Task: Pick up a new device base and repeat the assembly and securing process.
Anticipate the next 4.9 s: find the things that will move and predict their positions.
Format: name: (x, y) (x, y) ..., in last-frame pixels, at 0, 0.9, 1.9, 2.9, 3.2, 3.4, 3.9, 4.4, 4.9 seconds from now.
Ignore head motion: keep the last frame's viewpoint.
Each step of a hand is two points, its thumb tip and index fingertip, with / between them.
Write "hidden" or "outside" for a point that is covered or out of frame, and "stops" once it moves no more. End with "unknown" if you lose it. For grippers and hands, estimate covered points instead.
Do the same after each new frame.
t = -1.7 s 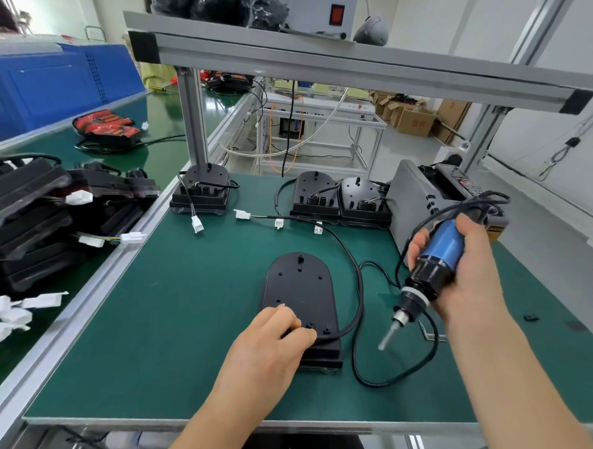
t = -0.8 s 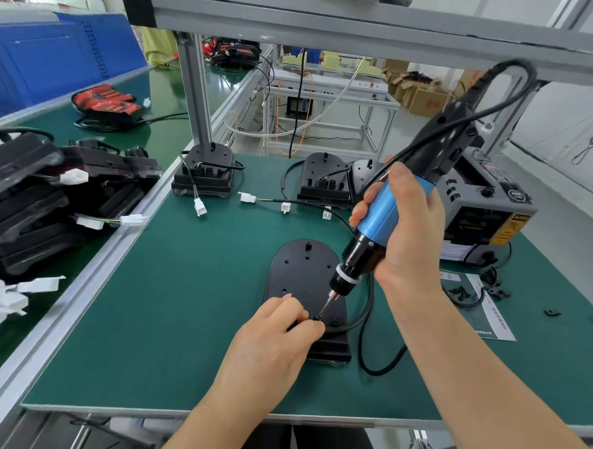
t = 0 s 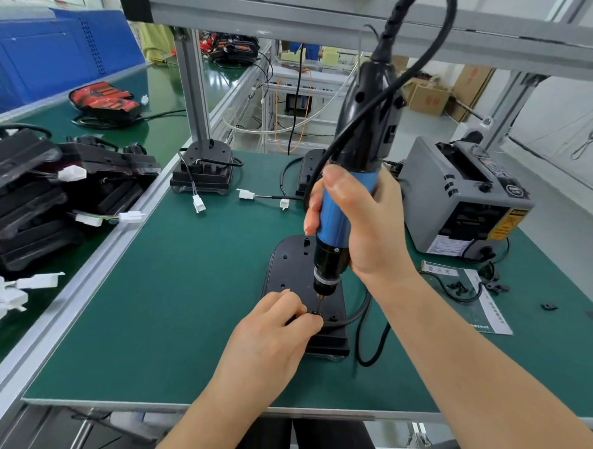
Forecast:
blue and black electric screwdriver: (345, 199) (441, 187) (538, 286) (524, 298) (521, 300) (522, 299) (530, 302) (534, 296) (534, 296)
left hand: (296, 330)/(311, 325) (294, 334)/(307, 332) (314, 323)/(317, 323) (319, 316)/(315, 322) (318, 321)/(318, 321) (320, 320)/(319, 323) stops
right hand: (323, 171)/(326, 186) (438, 137)/(437, 148) (519, 261)/(525, 271) (499, 276)/(537, 273) (495, 275)/(533, 271) (492, 272)/(531, 272) (503, 278)/(538, 273) (498, 225)/(492, 228) (478, 221)/(473, 226)

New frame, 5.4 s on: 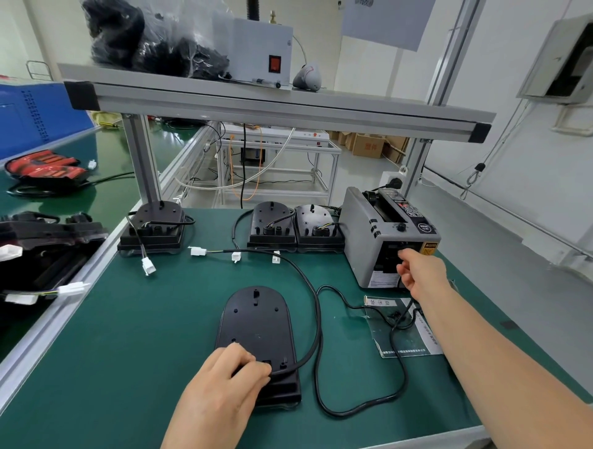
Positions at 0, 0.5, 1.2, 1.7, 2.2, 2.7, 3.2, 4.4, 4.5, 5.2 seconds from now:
left hand: (267, 365)/(266, 372) (268, 366)/(268, 371) (213, 317)/(228, 310) (221, 325)/(236, 318) (219, 325)/(232, 305) (225, 328)/(234, 314) (232, 335)/(232, 308) (242, 330)/(233, 300) (236, 326)/(231, 298) (214, 322)/(218, 305)
right hand: (398, 253)/(402, 256) (397, 261)/(403, 264) (251, 315)/(256, 318) (236, 333)/(239, 337) (234, 334)/(238, 337) (236, 332)/(240, 336) (236, 330)/(233, 327) (272, 325)/(246, 328) (270, 326)/(245, 329) (310, 309)/(311, 287)

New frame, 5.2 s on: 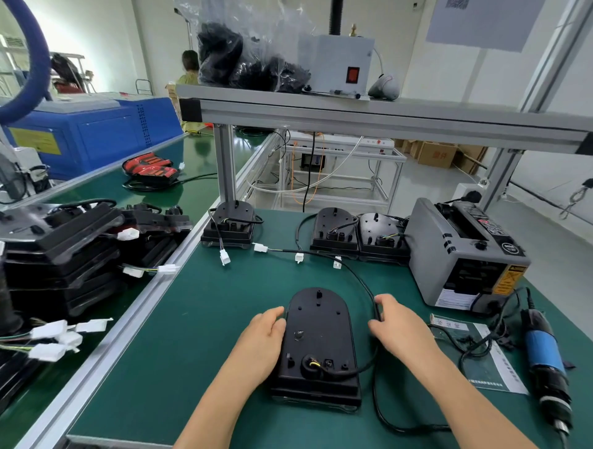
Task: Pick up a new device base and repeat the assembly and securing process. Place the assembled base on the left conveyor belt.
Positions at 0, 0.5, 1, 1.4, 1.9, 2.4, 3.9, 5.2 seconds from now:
black device base with cable: (318, 348) (316, 347) (317, 347) (321, 349) (343, 322) (312, 319) (70, 143) (4, 199)
left hand: (280, 315)/(283, 300) (279, 253)/(267, 233) (277, 292)/(278, 311) (287, 335)/(290, 352) (308, 326)/(310, 309) (314, 350)/(271, 315) (88, 155)/(77, 159) outside
right hand: (371, 318)/(373, 296) (383, 295)/(381, 279) (359, 325)/(364, 309) (335, 333)/(352, 307) (355, 312)/(351, 298) (335, 295)/(329, 278) (313, 301)/(305, 304) (311, 309)/(304, 306)

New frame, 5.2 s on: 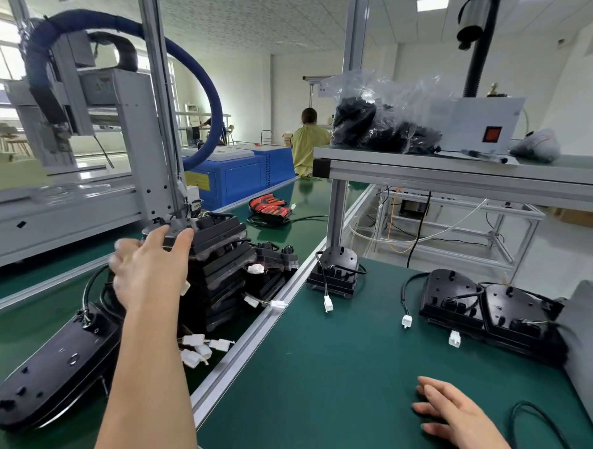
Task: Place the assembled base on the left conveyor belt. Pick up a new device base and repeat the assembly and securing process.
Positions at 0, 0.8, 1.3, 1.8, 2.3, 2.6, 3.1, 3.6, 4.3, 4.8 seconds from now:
black device base with cable: (196, 236) (238, 235) (238, 235) (238, 235) (238, 235) (238, 235) (238, 235) (238, 235) hidden hidden
black device base with cable: (335, 271) (342, 266) (341, 266) (372, 299) (419, 386) (447, 415) (446, 423) (456, 423) stops
left hand: (186, 229)/(165, 227) (358, 283)/(327, 253) (358, 289)/(337, 266) (390, 312)/(364, 295) (468, 433)/(411, 350) outside/(455, 407) (351, 371)/(395, 354) outside/(466, 437) outside/(469, 437) (460, 448)/outside
right hand: (423, 391)/(414, 384) (457, 412)/(450, 405) (459, 408)/(451, 396) (461, 406)/(451, 397) (459, 407)/(449, 414) (471, 413)/(471, 430) (479, 432)/(474, 430) (474, 430)/(462, 420) outside outside

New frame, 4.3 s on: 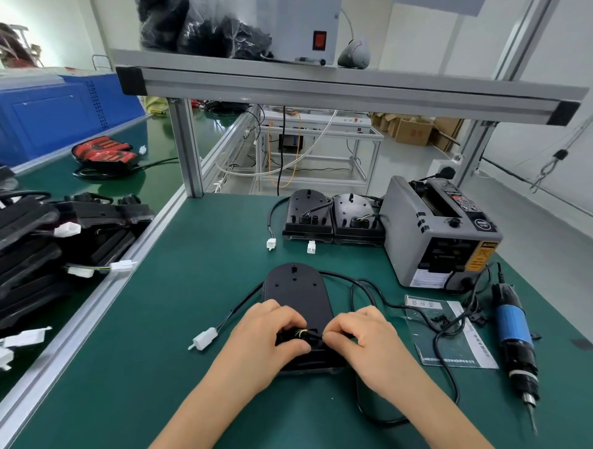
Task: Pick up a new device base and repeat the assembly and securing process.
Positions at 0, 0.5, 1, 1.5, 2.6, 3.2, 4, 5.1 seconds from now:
small black cable clamp: hidden hidden hidden hidden hidden hidden (376, 324) (320, 336)
left hand: (312, 342)/(311, 322) (304, 333)/(308, 336) (303, 342)/(310, 344) stops
right hand: (322, 332)/(325, 344) (314, 337)/(320, 336) (319, 335)/(321, 333) (490, 306)/(480, 302) (477, 304)/(473, 309) (414, 324)/(397, 311) (378, 331)/(365, 313) (328, 341)/(322, 334)

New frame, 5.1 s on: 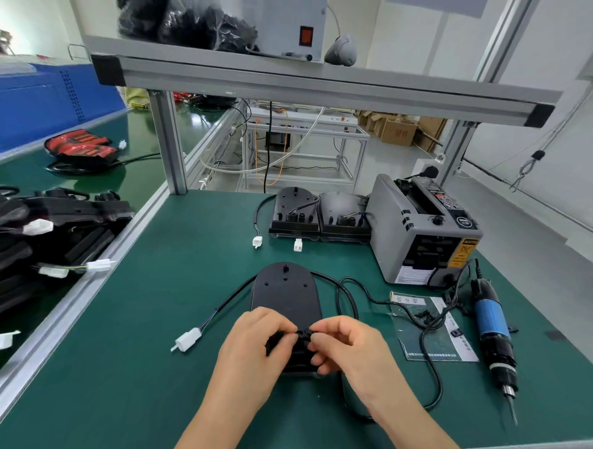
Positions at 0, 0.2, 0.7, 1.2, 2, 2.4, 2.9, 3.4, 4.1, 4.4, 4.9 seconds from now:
left hand: (293, 338)/(298, 342) (294, 336)/(301, 335) (303, 346)/(304, 347) (296, 347)/(299, 351) (289, 341)/(294, 335) (286, 337)/(296, 327) (293, 340)/(298, 332) (291, 343)/(293, 345) (293, 340)/(290, 349) (289, 343)/(286, 351) (287, 356)/(290, 352)
right hand: (314, 339)/(308, 332) (311, 338)/(306, 334) (310, 338)/(308, 338) (305, 344)/(305, 344) (297, 345)/(303, 343) (305, 344)/(306, 336) (304, 337)/(299, 335) (309, 344)/(304, 340) (421, 308)/(418, 306) (420, 304)/(416, 308) (311, 323)/(318, 332)

